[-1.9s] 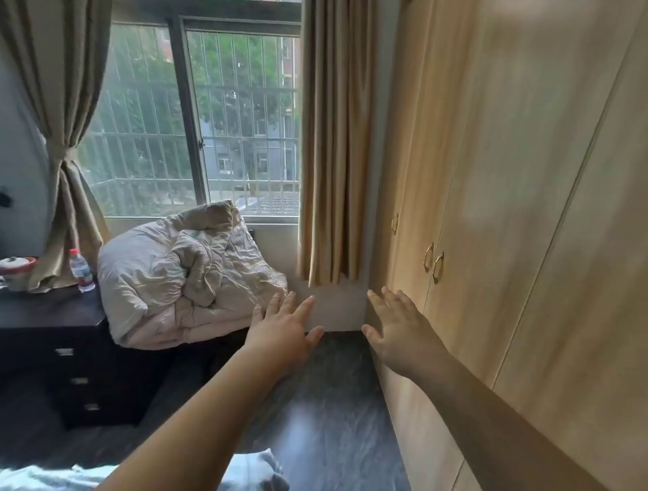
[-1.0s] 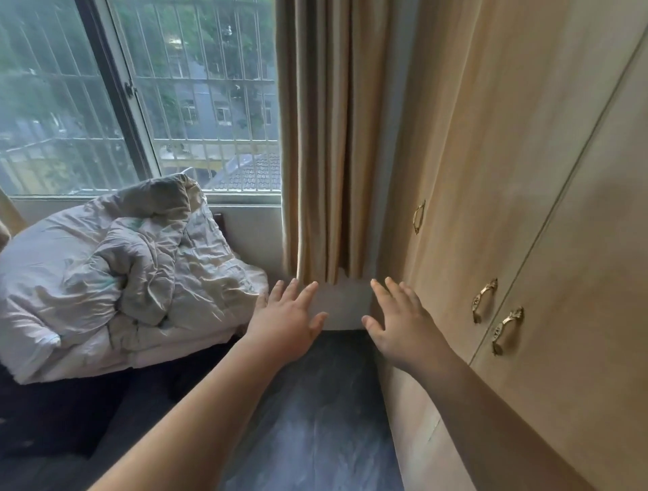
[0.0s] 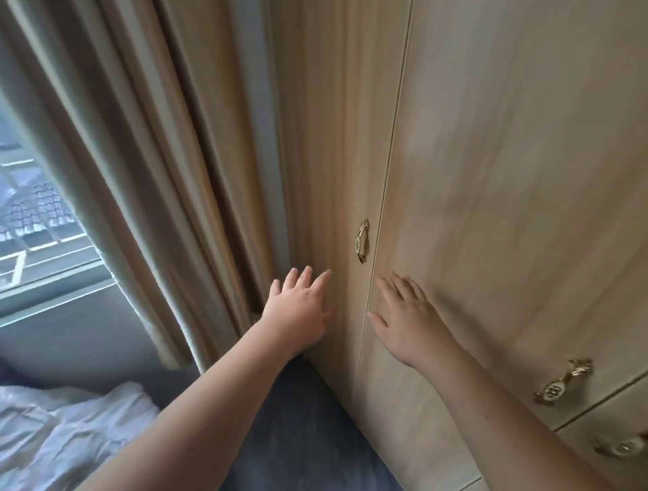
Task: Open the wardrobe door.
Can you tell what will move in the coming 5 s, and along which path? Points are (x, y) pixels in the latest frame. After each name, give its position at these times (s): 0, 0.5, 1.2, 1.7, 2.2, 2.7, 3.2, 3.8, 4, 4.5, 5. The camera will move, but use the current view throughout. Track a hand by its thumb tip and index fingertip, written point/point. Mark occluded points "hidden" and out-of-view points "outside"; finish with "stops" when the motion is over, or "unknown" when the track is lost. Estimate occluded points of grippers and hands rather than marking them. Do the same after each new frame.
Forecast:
wooden wardrobe door with handle on its left edge: (616, 445) (616, 445) (616, 445) outside hidden hidden outside stops
wooden wardrobe door with handle on its right edge: (506, 202) (506, 202) (506, 202) (506, 202) (506, 202) (506, 202) (506, 202) (513, 197) (509, 197) (472, 261) (280, 223)
left hand: (336, 299)/(326, 265) (409, 329)/(417, 289) (537, 432)/(552, 383) outside/(552, 458) outside unknown
right hand: (369, 309)/(380, 273) (432, 355)/(470, 319) (624, 472)/outside outside outside unknown

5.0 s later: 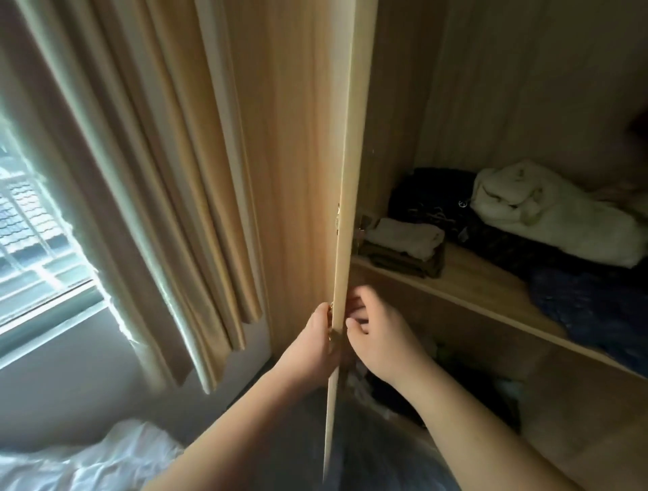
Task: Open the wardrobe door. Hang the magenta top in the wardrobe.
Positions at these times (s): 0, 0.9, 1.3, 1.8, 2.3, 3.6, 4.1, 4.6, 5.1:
wooden wardrobe door with handle on its right edge: (348, 182) (302, 262) hidden hidden hidden hidden hidden hidden hidden
left hand: (353, 334)/(343, 316) outside unknown
right hand: (346, 316)/(345, 292) outside unknown

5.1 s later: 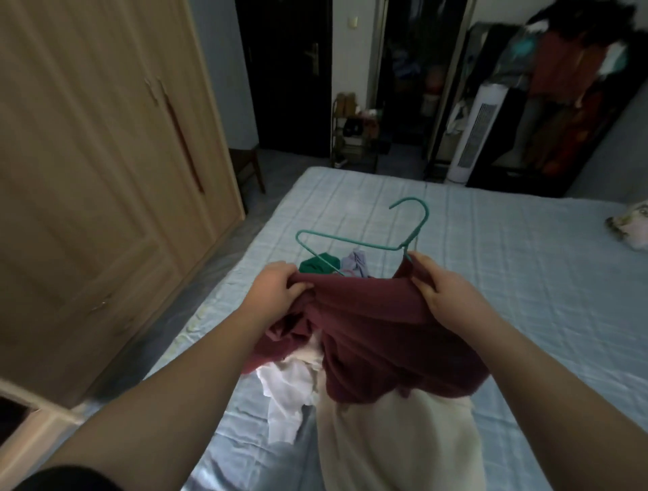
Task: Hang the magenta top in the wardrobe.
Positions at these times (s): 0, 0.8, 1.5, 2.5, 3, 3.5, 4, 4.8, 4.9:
magenta top with teal hanger: (375, 334) (343, 302) (341, 331) (331, 331) (327, 330) (339, 339) (337, 340) (311, 334) (316, 335)
left hand: (310, 284)/(295, 286) (309, 190)/(301, 190) (278, 247)/(290, 239) (267, 238)/(269, 231) (276, 213)/(277, 218) (303, 219)/(290, 215) (308, 219)/(290, 218) (311, 191)/(283, 191) (293, 203)/(276, 196)
right hand: (412, 277)/(405, 251) (392, 242)/(378, 221) (383, 228)/(372, 225) (363, 221)/(362, 210) (389, 192)/(380, 178) (357, 230)/(358, 230) (369, 214)/(352, 203) (329, 194)/(337, 189) (339, 184)/(345, 177)

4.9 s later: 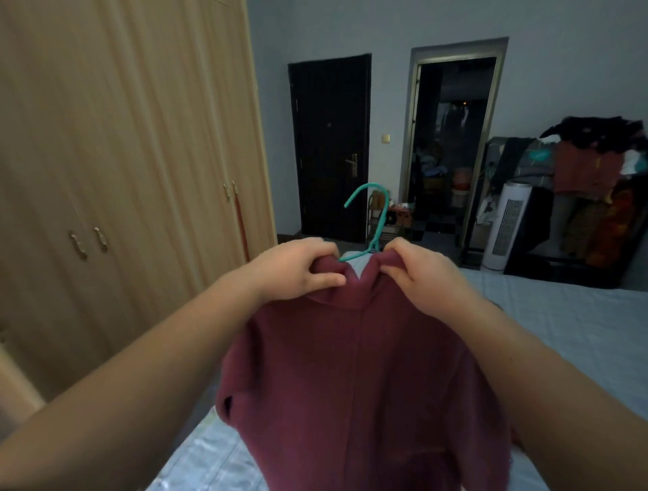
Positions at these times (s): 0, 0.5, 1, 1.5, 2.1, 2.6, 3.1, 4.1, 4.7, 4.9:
magenta top with teal hanger: (359, 385) (330, 346) (157, 389) outside hidden outside outside outside outside outside
left hand: (345, 277)/(332, 271) (279, 235)/(260, 239) (41, 323)/(41, 321) outside unknown
right hand: (379, 264)/(383, 260) (382, 222)/(371, 211) (175, 256)/(196, 252) outside outside outside outside outside outside outside

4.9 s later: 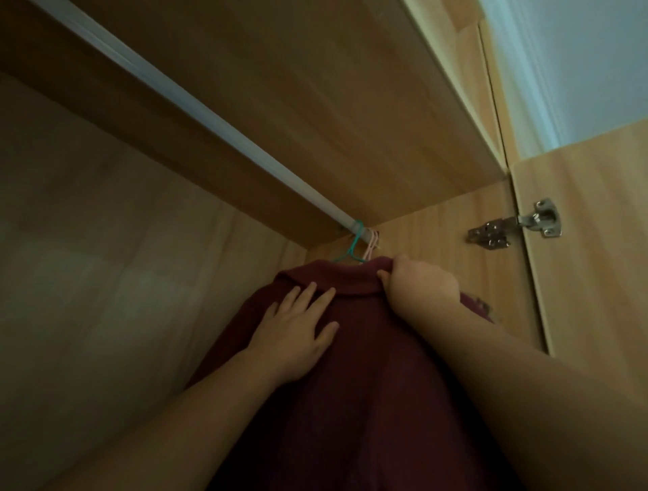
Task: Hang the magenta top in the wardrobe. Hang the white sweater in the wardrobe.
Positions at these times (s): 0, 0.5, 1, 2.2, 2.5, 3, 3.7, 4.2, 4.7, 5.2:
magenta top with teal hanger: (359, 395) outside outside stops
left hand: (336, 321)/(332, 284) (453, 452)/(417, 352) unknown
right hand: (380, 267)/(400, 271) (453, 473)/(443, 391) unknown

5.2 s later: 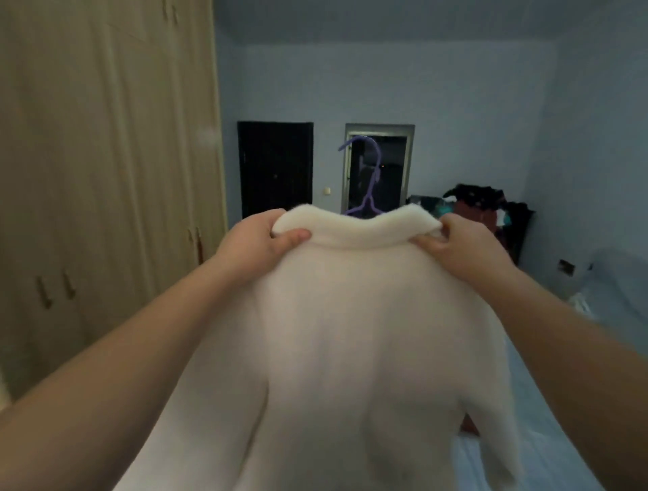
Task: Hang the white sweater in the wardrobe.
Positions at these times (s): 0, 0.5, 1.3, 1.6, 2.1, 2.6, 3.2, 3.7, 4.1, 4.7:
white sweater with purple hanger: (349, 354) (309, 352) (197, 442) (50, 484) outside outside outside outside outside outside
left hand: (306, 229)/(297, 231) (239, 244)/(226, 232) (103, 314)/(67, 301) outside unknown
right hand: (416, 233)/(437, 238) (355, 238)/(353, 236) (229, 274)/(249, 278) (103, 299)/(139, 297) outside outside outside outside outside outside

